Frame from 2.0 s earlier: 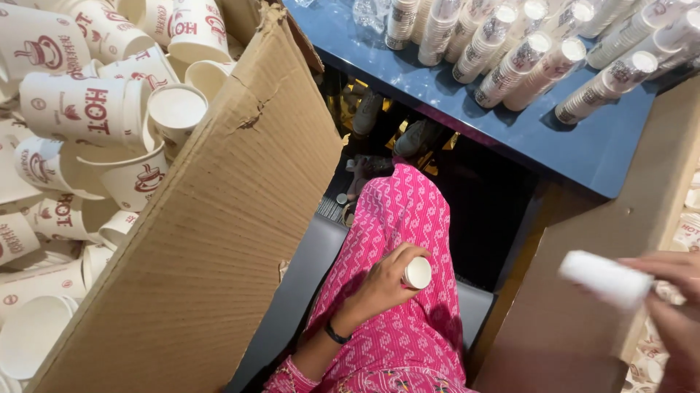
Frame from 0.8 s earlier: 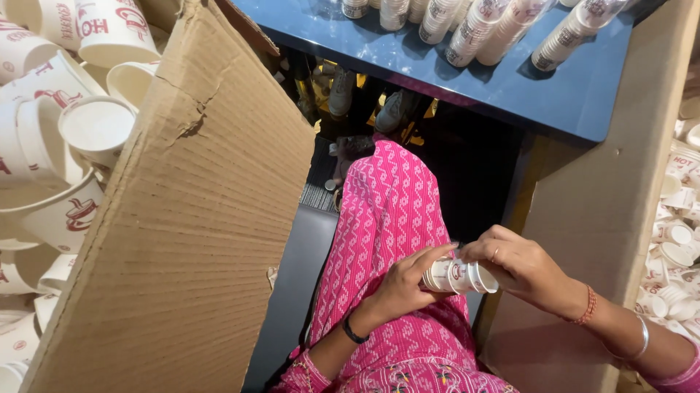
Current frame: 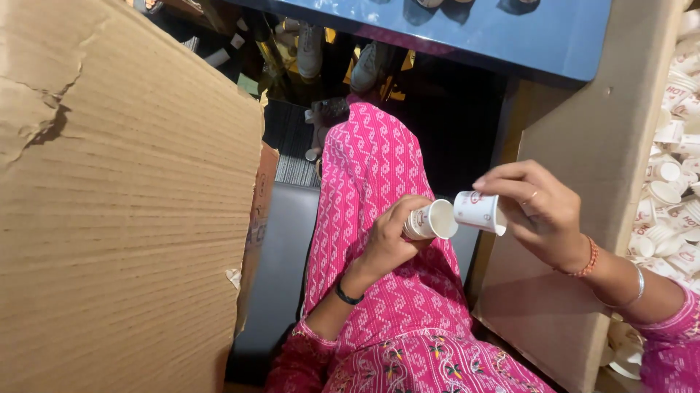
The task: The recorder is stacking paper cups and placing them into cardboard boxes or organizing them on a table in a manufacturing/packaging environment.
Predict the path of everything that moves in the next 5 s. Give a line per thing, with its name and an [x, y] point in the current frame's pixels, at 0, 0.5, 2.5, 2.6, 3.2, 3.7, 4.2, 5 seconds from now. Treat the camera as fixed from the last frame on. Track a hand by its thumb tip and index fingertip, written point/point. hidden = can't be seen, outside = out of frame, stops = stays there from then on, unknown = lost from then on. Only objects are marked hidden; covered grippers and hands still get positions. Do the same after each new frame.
tall stack of paper cups: [429, 222] [430, 231] [401, 211] [407, 213] [397, 219] [395, 219] [383, 207] [394, 215]
short stack of paper cups: [479, 212] [453, 229] hidden hidden hidden hidden hidden hidden
single white paper cup: hidden hidden [673, 57] [566, 111] [410, 186] [413, 190] [406, 165] hidden
left hand: [438, 239]/[431, 202] [440, 246]/[433, 198] [421, 223]/[405, 187] [422, 223]/[410, 189] [416, 231]/[399, 178] [414, 233]/[386, 178] [404, 223]/[375, 180] [413, 231]/[396, 192]
right hand: [484, 205]/[479, 192] [462, 223]/[448, 203] [665, 142]/[649, 125] [611, 142]/[581, 122] [438, 212]/[414, 205] [432, 211]/[423, 197] [430, 180]/[420, 159] [651, 228]/[658, 206]

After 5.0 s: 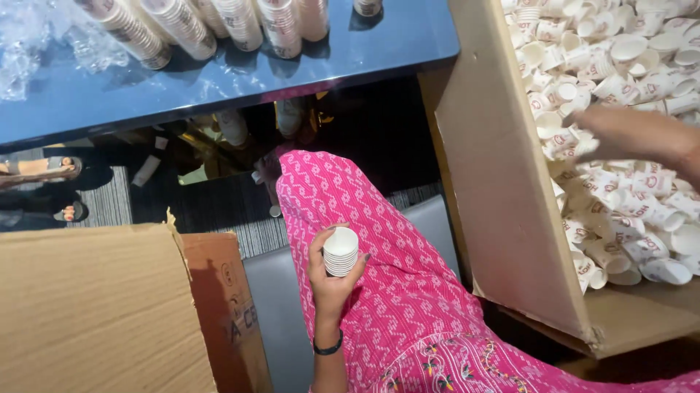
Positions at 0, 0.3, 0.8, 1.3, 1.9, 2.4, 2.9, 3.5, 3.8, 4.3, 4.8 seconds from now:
tall stack of paper cups: [340, 252] [343, 250] [355, 251] [366, 253] [426, 263] [422, 275] [406, 276] [400, 267] [401, 273] [405, 273] [409, 277]
medium stack of paper cups: hidden hidden [549, 187] [547, 192] [596, 147] [467, 253] [459, 260] [459, 254] [453, 255] [459, 257] [461, 260]
single white paper cup: hidden hidden hidden hidden [577, 123] [468, 218] [459, 219] [452, 221] [451, 220] [450, 224] [453, 225]
left hand: [366, 257]/[331, 231] [370, 255]/[338, 227] [378, 255]/[350, 227] [388, 260]/[365, 228] [446, 279]/[438, 239] [443, 294]/[437, 246] [429, 290]/[423, 254] [414, 281]/[406, 247] [418, 289]/[406, 240] [418, 290]/[426, 255] [417, 296]/[431, 260]
right hand: [575, 150]/[572, 127] [550, 231]/[527, 169] [544, 208]/[518, 173] [549, 201]/[530, 171] [595, 140]/[580, 134] [469, 248]/[469, 239] [467, 246]/[460, 237] [467, 240]/[456, 237] [461, 242]/[447, 234] [467, 244]/[443, 247] [466, 244]/[455, 235]

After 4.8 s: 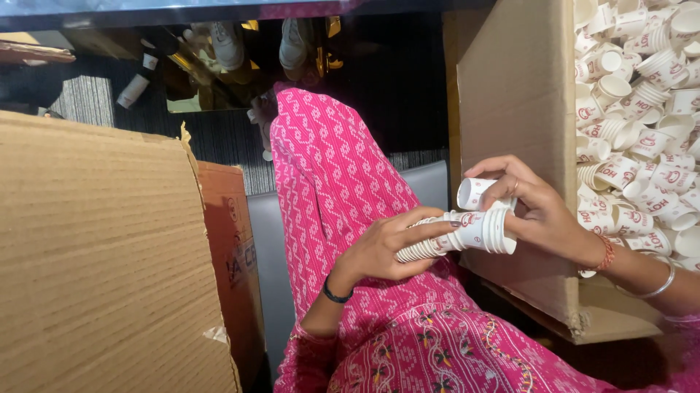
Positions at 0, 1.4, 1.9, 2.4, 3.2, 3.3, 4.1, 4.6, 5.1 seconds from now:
tall stack of paper cups: [424, 242] [428, 239] [453, 248] [418, 215] [430, 221] [421, 220] [433, 227] [363, 242] [205, 269]
short stack of paper cups: hidden hidden hidden hidden hidden hidden [591, 155] [384, 228] hidden
torn cardboard box of paper cups: [104, 257] [104, 257] [104, 257] [104, 257] [104, 257] [104, 257] [104, 257] [104, 257] outside
left hand: [429, 263]/[452, 228] [433, 258]/[447, 212] [445, 274]/[478, 236] [421, 241]/[425, 193] [431, 247]/[438, 202] [428, 247]/[425, 200] [434, 251]/[438, 201] [385, 277]/[349, 219] [253, 286]/[134, 262]
right hand: [492, 215]/[484, 204] [490, 218]/[494, 212] [482, 230]/[473, 221] [493, 208]/[478, 188] [603, 124]/[603, 111] [642, 90]/[652, 75] [628, 118]/[631, 112] [378, 220]/[353, 202] [193, 191]/[118, 101]

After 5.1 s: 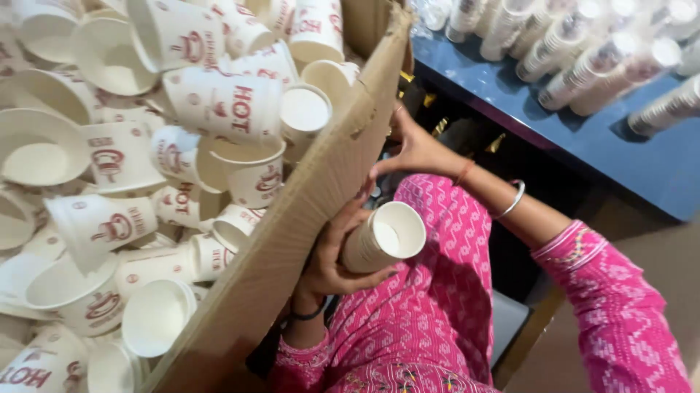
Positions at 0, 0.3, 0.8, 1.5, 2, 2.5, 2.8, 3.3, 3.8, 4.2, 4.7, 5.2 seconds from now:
tall stack of paper cups: [382, 238] [367, 238] [364, 261] [393, 222] [419, 225] [420, 246] [429, 242] [384, 207] [377, 196] [394, 204] [415, 195] [397, 199]
torn cardboard box of paper cups: [202, 196] [170, 201] [160, 174] [217, 163] stops
clear plastic sleeve: hidden hidden hidden hidden outside outside [460, 131] [418, 201] [419, 209] [415, 207] [412, 221] [403, 217]
left hand: [391, 274]/[355, 199] [372, 269]/[353, 205] [360, 270]/[361, 213] [399, 255]/[382, 196] [424, 261]/[421, 201] [418, 274]/[417, 218] [433, 277]/[419, 207] [429, 242]/[406, 187] [397, 214]/[352, 183] [415, 218]/[397, 184] [415, 217]/[387, 173] [389, 205]/[388, 186]
right hand: [377, 177]/[384, 94] [346, 185]/[354, 97] [333, 220]/[355, 151] [383, 57]/[370, 31] [334, 40]/[326, 9] [438, 49]/[441, 34] [502, 154]/[528, 134] [438, 224]/[428, 215] [421, 228]/[420, 218] [424, 222]/[424, 215] [428, 218]/[431, 216] [424, 212]/[424, 210]

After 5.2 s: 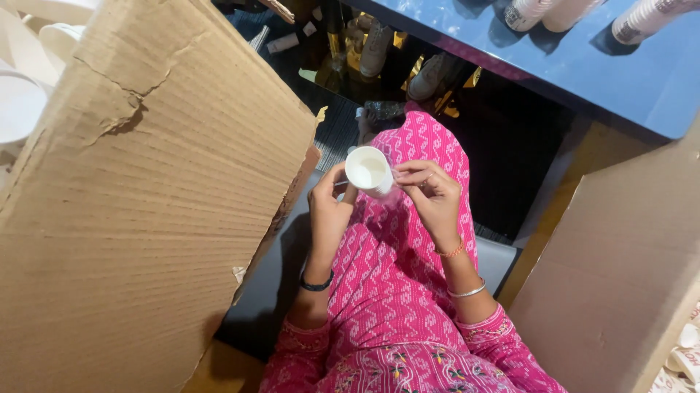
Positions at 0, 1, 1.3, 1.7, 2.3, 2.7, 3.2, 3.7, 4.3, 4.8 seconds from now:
tall stack of paper cups: [370, 172] [371, 173] [371, 176] [383, 168] [393, 231] [400, 231] [449, 122] outside outside outside
clear plastic sleeve: [378, 191] [372, 177] [371, 177] [383, 166] [393, 231] [400, 231] [449, 122] outside outside outside
left hand: [362, 181]/[358, 160] [346, 167]/[349, 157] [348, 171]/[353, 159] [369, 193]/[332, 140] [399, 219]/[391, 180] [386, 195]/[396, 196] [364, 176]/[387, 171] [358, 190]/[373, 190] [356, 184]/[370, 184] [383, 187]/[375, 183]
right hand: [402, 182]/[400, 180] [385, 171]/[384, 163] [387, 170]/[388, 163] [400, 169]/[403, 161] [406, 196]/[396, 185] [410, 177]/[385, 175] [415, 150]/[449, 114] [450, 5]/outside [411, 163]/[434, 133] [530, 149]/[535, 150]

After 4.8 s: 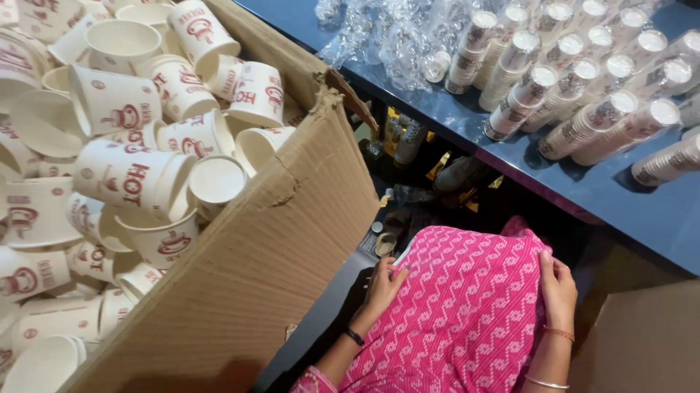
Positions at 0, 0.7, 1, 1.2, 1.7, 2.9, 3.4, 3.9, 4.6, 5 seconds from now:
short stack of paper cups: hidden hidden hidden hidden hidden hidden outside [499, 354] [512, 340] [523, 335]
left hand: [403, 267]/[395, 260] [429, 247]/[430, 240] [413, 220]/[414, 214] [419, 237]/[392, 218] [419, 209]/[423, 204] [423, 277]/[429, 279] [443, 286]/[450, 287] [496, 375]/[498, 301] [487, 358]/[493, 301] [484, 354]/[486, 294]
right hand: [550, 252]/[554, 253] [545, 219]/[550, 226] [503, 230]/[504, 233] [505, 251]/[509, 249] outside outside outside [525, 348]/[513, 332] [542, 335]/[533, 319] [562, 332]/[554, 318]

